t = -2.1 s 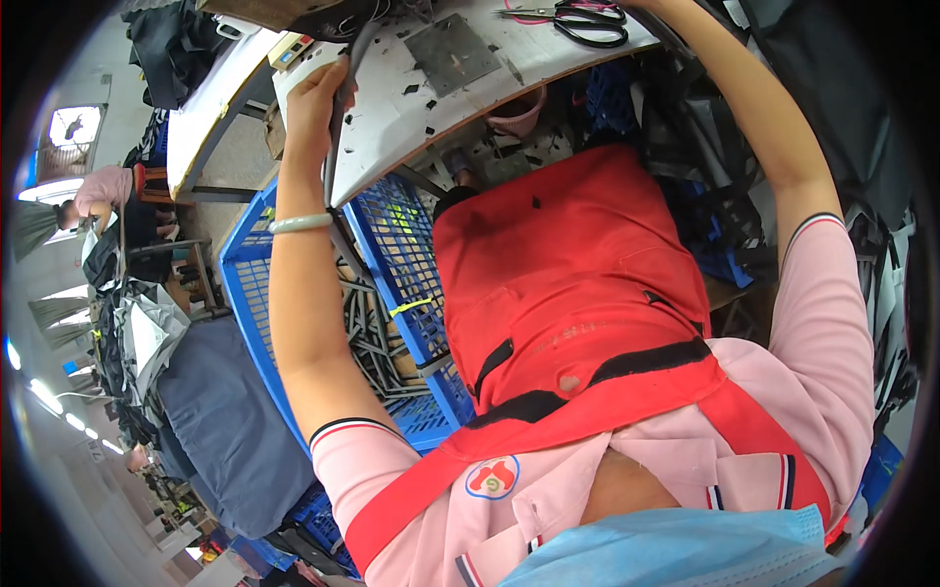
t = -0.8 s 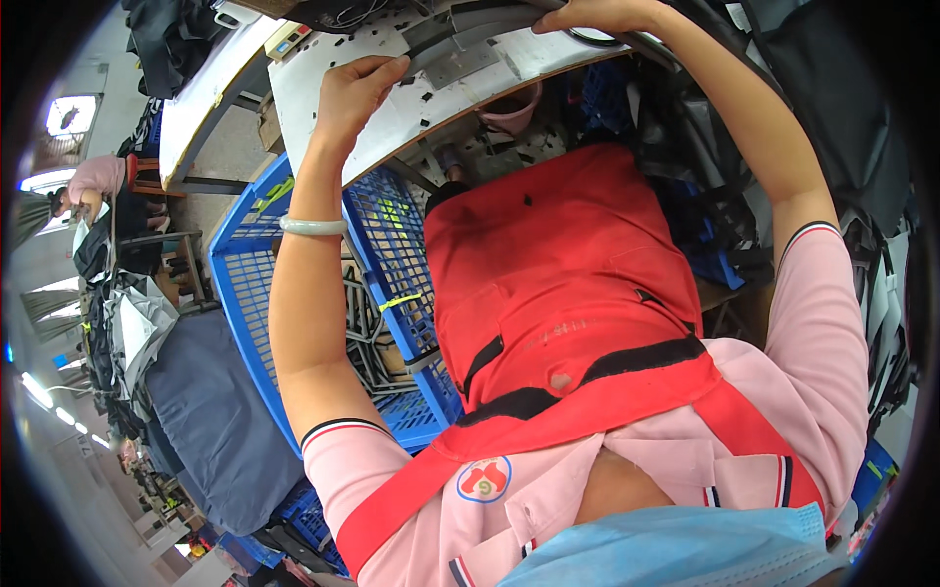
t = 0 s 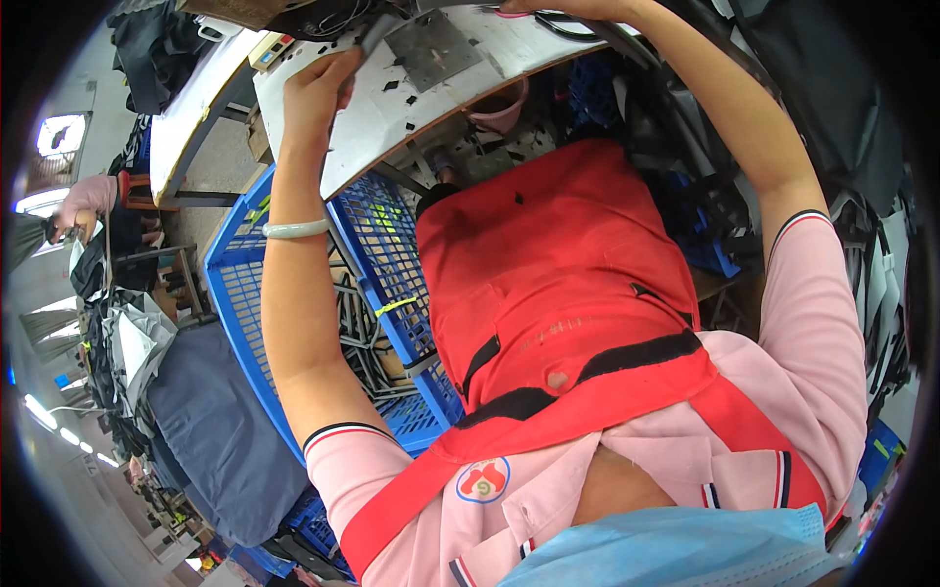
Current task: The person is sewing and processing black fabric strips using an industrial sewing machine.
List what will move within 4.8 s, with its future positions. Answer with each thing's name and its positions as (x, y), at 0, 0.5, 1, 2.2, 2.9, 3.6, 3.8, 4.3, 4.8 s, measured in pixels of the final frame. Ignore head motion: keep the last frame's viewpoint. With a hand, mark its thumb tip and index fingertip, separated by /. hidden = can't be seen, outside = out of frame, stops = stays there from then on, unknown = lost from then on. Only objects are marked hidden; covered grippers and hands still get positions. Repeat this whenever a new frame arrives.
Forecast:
black-handled scissors: (567, 23) (567, 23) (567, 23) (516, 180) (530, 27) outside stops
bundle of gray-black fabric strips: (455, 4) (713, 277) hidden hidden hidden hidden hidden hidden hidden
gray-black fabric strip: (370, 38) (349, 91) (457, 199) (449, 171) (439, 166) (388, 23) (390, 22) (476, 174) (459, 185)
left hand: (355, 57)/(361, 62) (338, 103)/(346, 104) (463, 160)/(472, 161) (447, 170)/(448, 159) (436, 161)/(436, 155) (390, 21)/(385, 19) (399, 24)/(393, 24) (492, 117)/(488, 124) (455, 171)/(462, 185)
right hand: (510, 10)/outside (699, 297)/(693, 276) (577, 94)/(565, 82) (534, 223)/(529, 162) (562, 41)/(559, 19) (550, 26)/(543, 20) (549, 33)/(541, 25) (476, 149)/(471, 153) (528, 187)/(505, 152)

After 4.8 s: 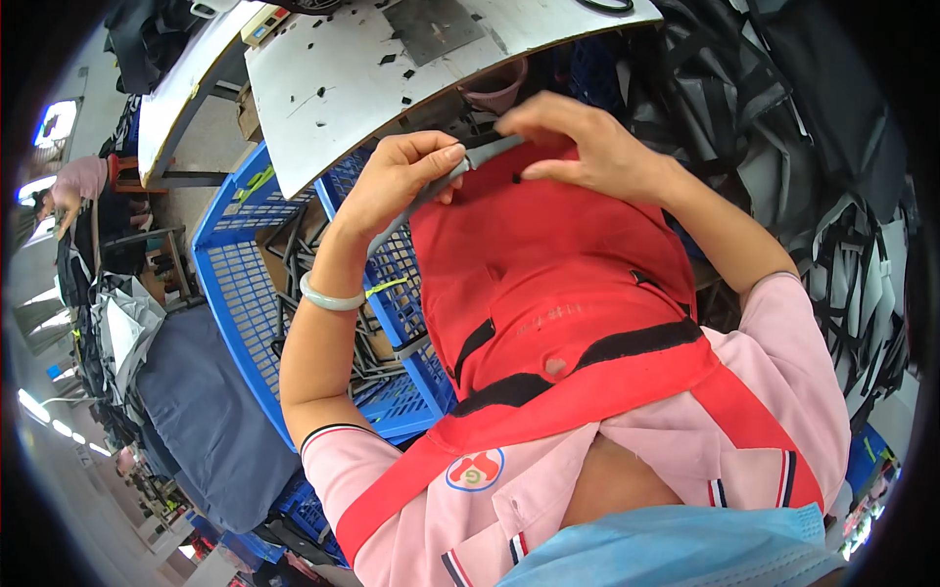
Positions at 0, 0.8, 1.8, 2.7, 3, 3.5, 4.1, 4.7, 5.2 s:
gray-black fabric strip: (463, 166) (451, 14) hidden hidden hidden hidden hidden hidden hidden
bundle of gray-black fabric strips: hidden hidden (519, 6) (513, 38) (536, 31) (522, 53) (512, 119) (521, 133) (532, 52)
left hand: (460, 151)/(466, 166) (426, 27)/(425, 30) (407, 29)/(404, 30) (473, 122)/(481, 126) (462, 91)/(464, 89) (467, 103)/(465, 103) (464, 164)/(461, 158) (473, 168)/(471, 162) (468, 86)/(460, 80)
right hand: (535, 172)/(513, 134) (491, 16)/(479, 2) (508, 18)/outside (516, 68)/(519, 53) (536, 75)/(515, 27) (534, 87)/(518, 37) (535, 144)/(515, 104) (542, 152)/(534, 114) (547, 74)/(541, 44)

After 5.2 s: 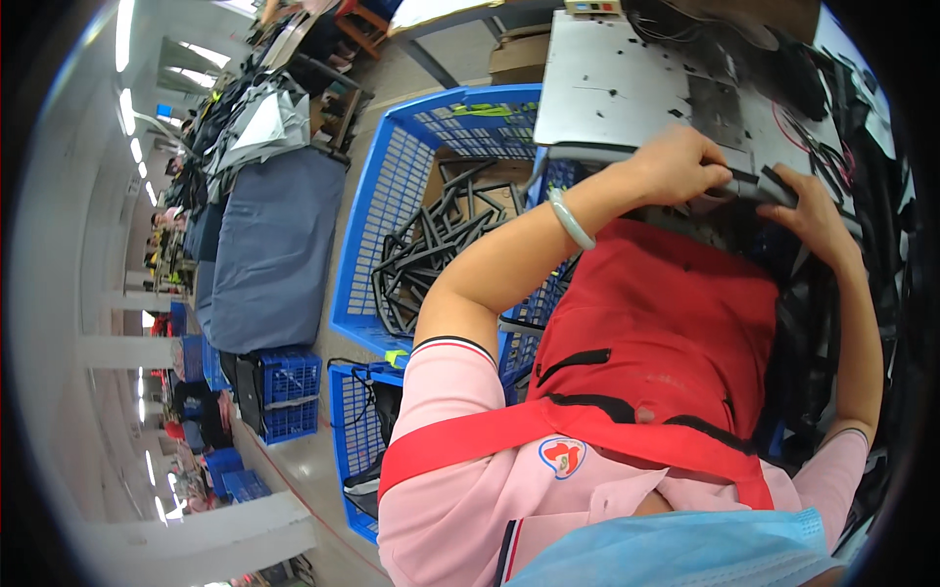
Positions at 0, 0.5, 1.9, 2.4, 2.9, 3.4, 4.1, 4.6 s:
bundle of gray-black fabric strips: (770, 188) (769, 138) hidden hidden (733, 193) (750, 179) (771, 111) (760, 99)
left hand: (722, 178)/(716, 168) (726, 127)/(717, 120) (682, 81)/(676, 86) (738, 205)/(738, 199) (681, 238)/(678, 252) (696, 189)/(698, 201) (716, 100)/(709, 99) (716, 84)/(712, 84)
right hand: (768, 209)/(776, 186) (769, 161)/(775, 121) (794, 127)/(806, 102) (658, 246)/(648, 224) (727, 205)/(729, 187) (751, 212)/(748, 166) (770, 142)/(774, 103) (765, 124)/(774, 86)

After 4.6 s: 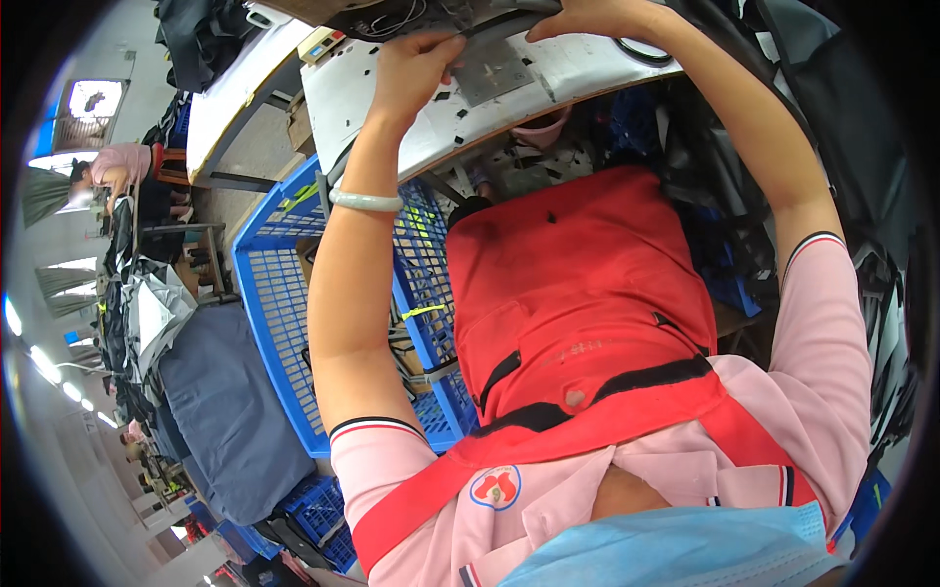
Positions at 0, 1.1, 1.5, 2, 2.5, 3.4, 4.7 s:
bundle of gray-black fabric strips: (517, 18) (572, 94) (551, 18) (536, 16) (545, 36) (560, 77) (618, 45)
left hand: (461, 40)/(462, 40) (505, 161)/(511, 182) (467, 74)/(464, 72) (465, 49)/(461, 50) (434, 40)/(439, 40) (481, 148)/(490, 162) (437, 46)/(443, 46)
right hand: (535, 40)/outside (595, 128)/(571, 73) (570, 58)/(556, 8) (561, 36)/outside (568, 29)/outside (582, 109)/(560, 60) (568, 35)/(573, 17)

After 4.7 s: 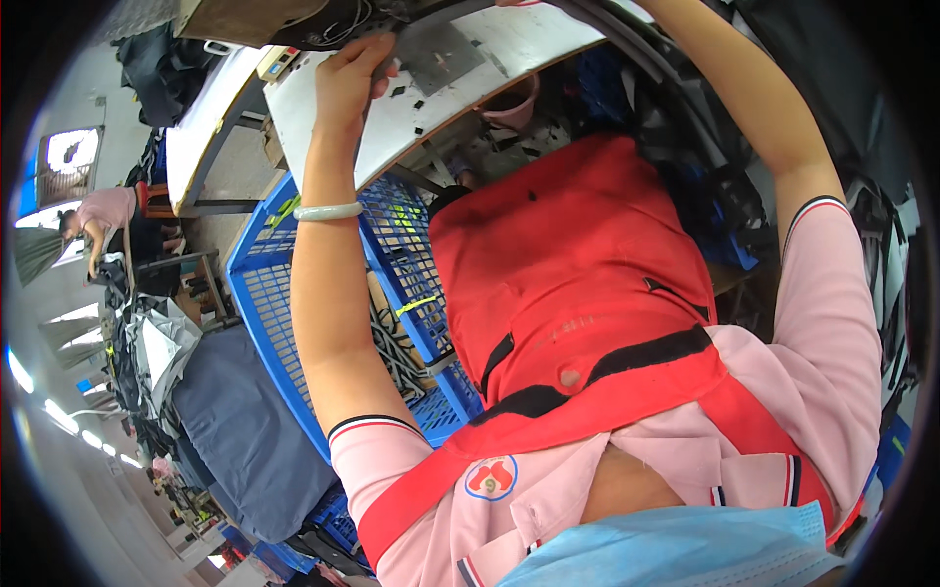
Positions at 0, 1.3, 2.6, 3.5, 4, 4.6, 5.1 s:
gray-black fabric strips: hidden (344, 182) (490, 247) (522, 191) (470, 58) (447, 26) (439, 7)
left hand: (386, 40)/(393, 39) (378, 105)/(372, 108) (588, 186)/(582, 176) (515, 189)/(524, 183) (438, 79)/(430, 78) (417, 41)/(415, 45) (393, 33)/(400, 34)
right hand: (510, 6)/outside (574, 250)/(568, 243) (532, 199)/(518, 183) (529, 201)/(491, 160) (504, 60)/(490, 40) (481, 25)/(475, 11) (467, 10)/outside

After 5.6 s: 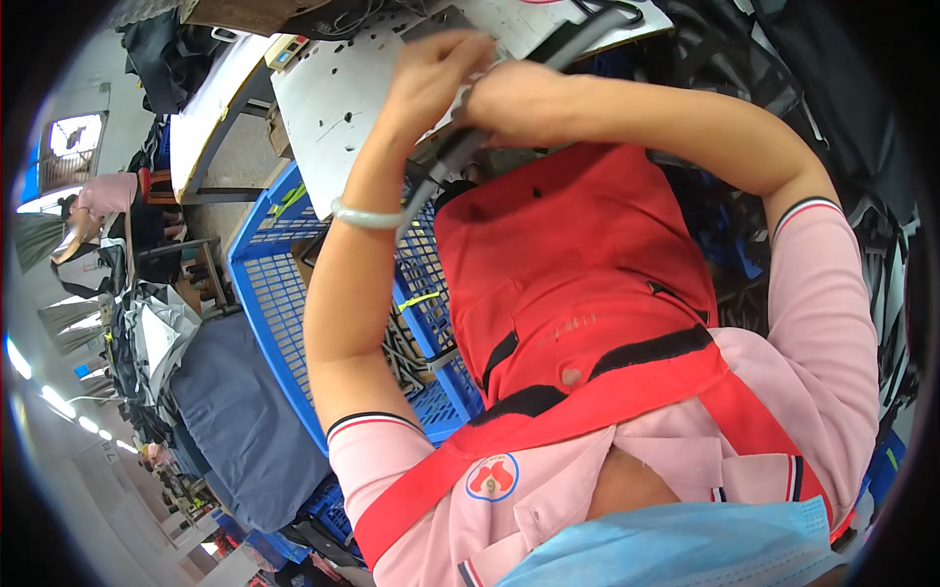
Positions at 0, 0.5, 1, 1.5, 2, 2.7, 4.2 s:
gray-black fabric strips: (546, 59) (504, 20) (474, 5) (551, 6) (516, 51) (478, 67) (495, 181)
left hand: (486, 47)/(486, 53) (440, 60)/(441, 61) (417, 34)/(423, 37) (401, 51)/(407, 52) (459, 56)/(460, 57) (427, 24)/(430, 24) (486, 91)/(491, 97)
right hand: (496, 130)/(481, 119) (537, 39)/(535, 2) (519, 17)/outside (507, 24)/(526, 17) (471, 47)/(468, 49) outside/(448, 14) (499, 174)/(488, 164)

